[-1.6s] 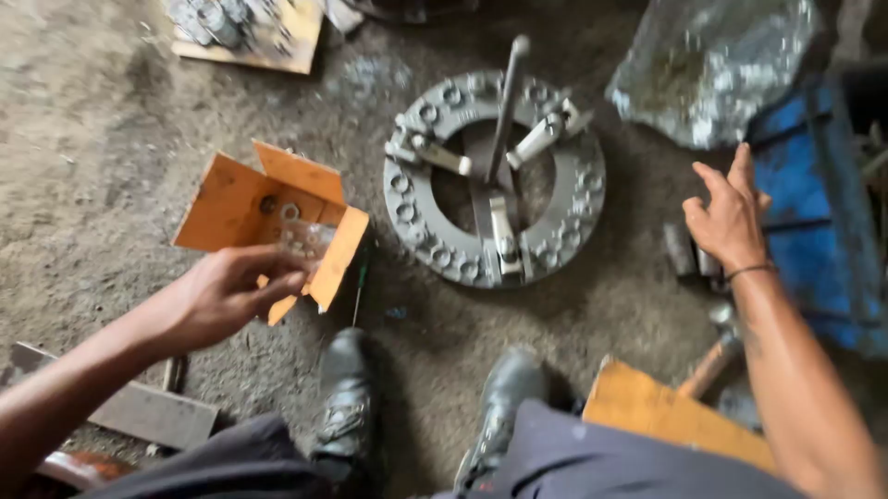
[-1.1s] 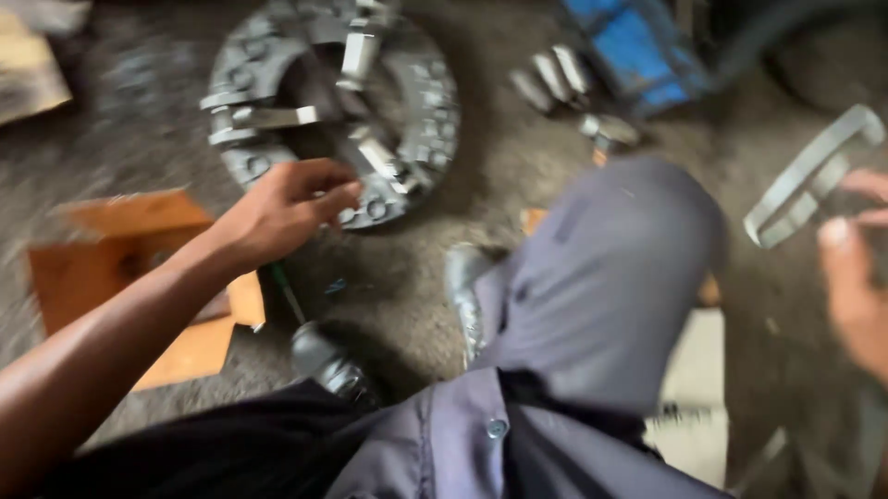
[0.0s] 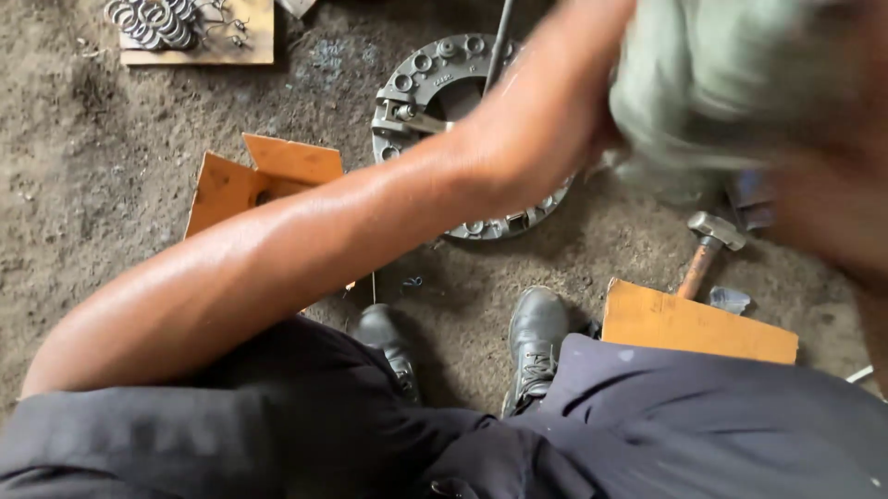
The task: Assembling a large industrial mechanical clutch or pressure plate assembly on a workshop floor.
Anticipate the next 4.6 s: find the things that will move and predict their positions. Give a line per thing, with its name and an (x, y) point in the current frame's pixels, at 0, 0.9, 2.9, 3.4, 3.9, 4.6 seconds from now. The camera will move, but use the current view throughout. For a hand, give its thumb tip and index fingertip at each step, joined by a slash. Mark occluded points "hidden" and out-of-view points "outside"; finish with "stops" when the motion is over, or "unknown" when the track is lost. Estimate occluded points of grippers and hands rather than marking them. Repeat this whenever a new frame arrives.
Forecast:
crumpled grey-green rag: (721, 90) (588, 63) hidden hidden hidden hidden
small clear plastic bag of nuts: hidden hidden (314, 256) (298, 244) (281, 237) (265, 217)
left hand: outside/(705, 49) (543, 34)/(603, 40) (280, 256)/(266, 249) (270, 245)/(255, 249) (244, 233)/(235, 229) (242, 220)/(240, 206)

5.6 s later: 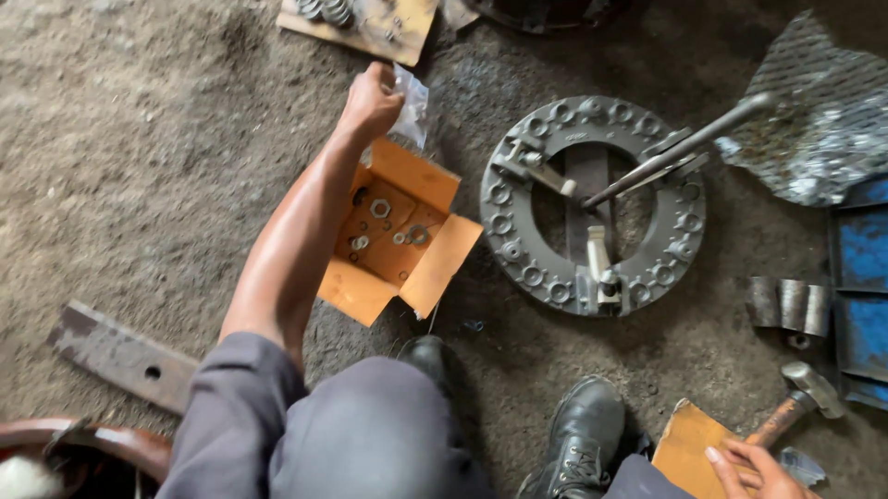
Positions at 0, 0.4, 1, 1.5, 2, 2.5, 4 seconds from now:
left hand: (402, 95)/(398, 82) (370, 187)/(368, 183) (382, 236)/(383, 229) (566, 305)/(565, 297) (577, 311)/(574, 302) (577, 314)/(578, 301) (401, 230)/(401, 234)
right hand: (714, 456)/(731, 444) (712, 432)/(725, 432) (695, 427)/(711, 411) (651, 394)/(663, 375) (648, 414)/(658, 396) (641, 411)/(650, 394) (636, 395)/(644, 378)

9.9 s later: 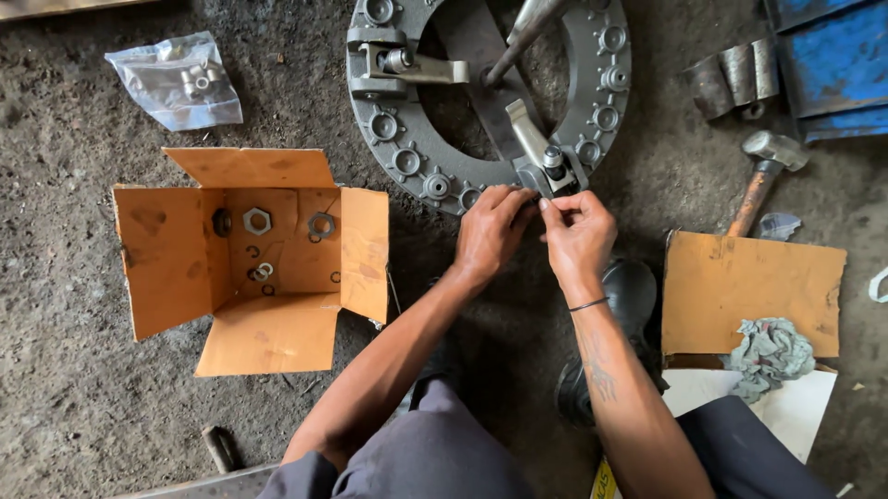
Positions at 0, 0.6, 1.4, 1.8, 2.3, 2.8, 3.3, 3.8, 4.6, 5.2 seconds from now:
dark steel cylindrical socket: (708, 87) (708, 87) (703, 97) (689, 91) (571, 245) (554, 237) (568, 248) (561, 249) (558, 259) (556, 256)
left hand: (533, 211)/(531, 191) (536, 208)/(534, 191) (542, 215)/(537, 200) (533, 216)/(528, 199) (533, 217)/(528, 202) (525, 235)/(534, 199) (526, 235)/(533, 201) (522, 243)/(531, 203) (527, 225)/(528, 203) (520, 243)/(532, 205)
right hand: (544, 200)/(553, 206) (543, 199)/(555, 204) (699, 107)/(734, 86) (674, 106)/(707, 80) (575, 254)/(612, 231) (541, 244)/(587, 227) (554, 248)/(604, 235) (549, 255)/(597, 241) (552, 266)/(597, 256) (550, 260)/(593, 253)

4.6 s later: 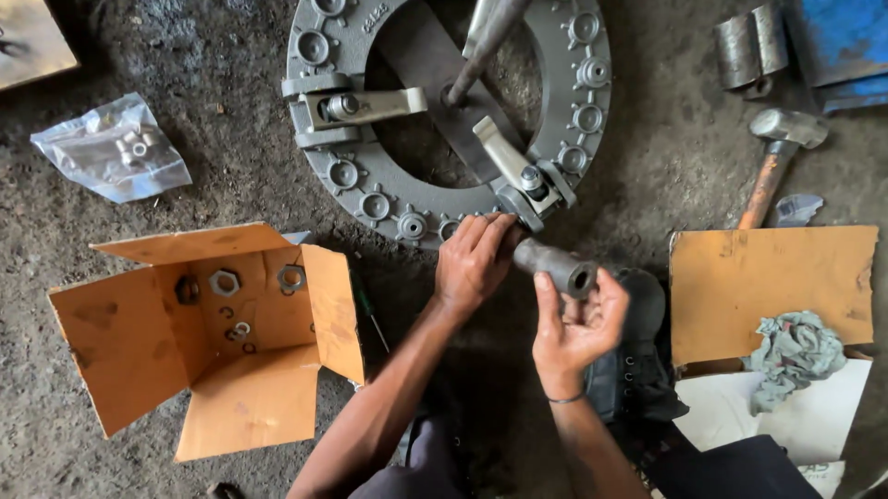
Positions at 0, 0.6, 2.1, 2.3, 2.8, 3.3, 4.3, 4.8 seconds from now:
dark steel cylindrical socket: (554, 266) (556, 263) (565, 243) (537, 234) (551, 239) (541, 244) (572, 256) (536, 238)
left hand: (514, 236)/(511, 214) (509, 256)/(516, 216) (572, 144)/(581, 138) (570, 145)/(579, 142) (569, 145)/(574, 149) (567, 147)/(574, 152) (569, 143)/(561, 163) (568, 135)/(565, 153)
right hand: (544, 281)/(593, 266) (542, 276)/(589, 263) (543, 260)/(590, 247) (517, 251)/(558, 238) (532, 257)/(577, 246) (522, 255)/(569, 247) (560, 267)/(609, 260) (516, 248)/(567, 237)

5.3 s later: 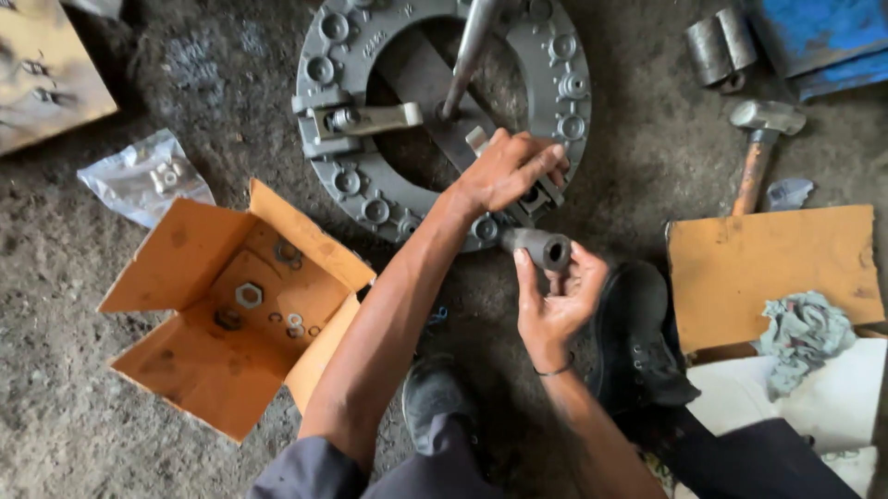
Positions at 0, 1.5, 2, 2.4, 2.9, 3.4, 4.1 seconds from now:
dark steel cylindrical socket: (537, 247) (655, 152) stops
left hand: (559, 153)/(560, 173) (462, 274)/(455, 259) (397, 276)/(386, 248) (255, 178)/(238, 152) (325, 108)/(308, 66) (329, 127)/(324, 98) (365, 172)/(361, 160)
right hand: (519, 259)/(562, 244) (522, 218)/(556, 184) (515, 224)/(564, 168) (570, 150)/(588, 65) (539, 97)/(540, 70) (481, 228)/(470, 147) (537, 212)/(496, 158)

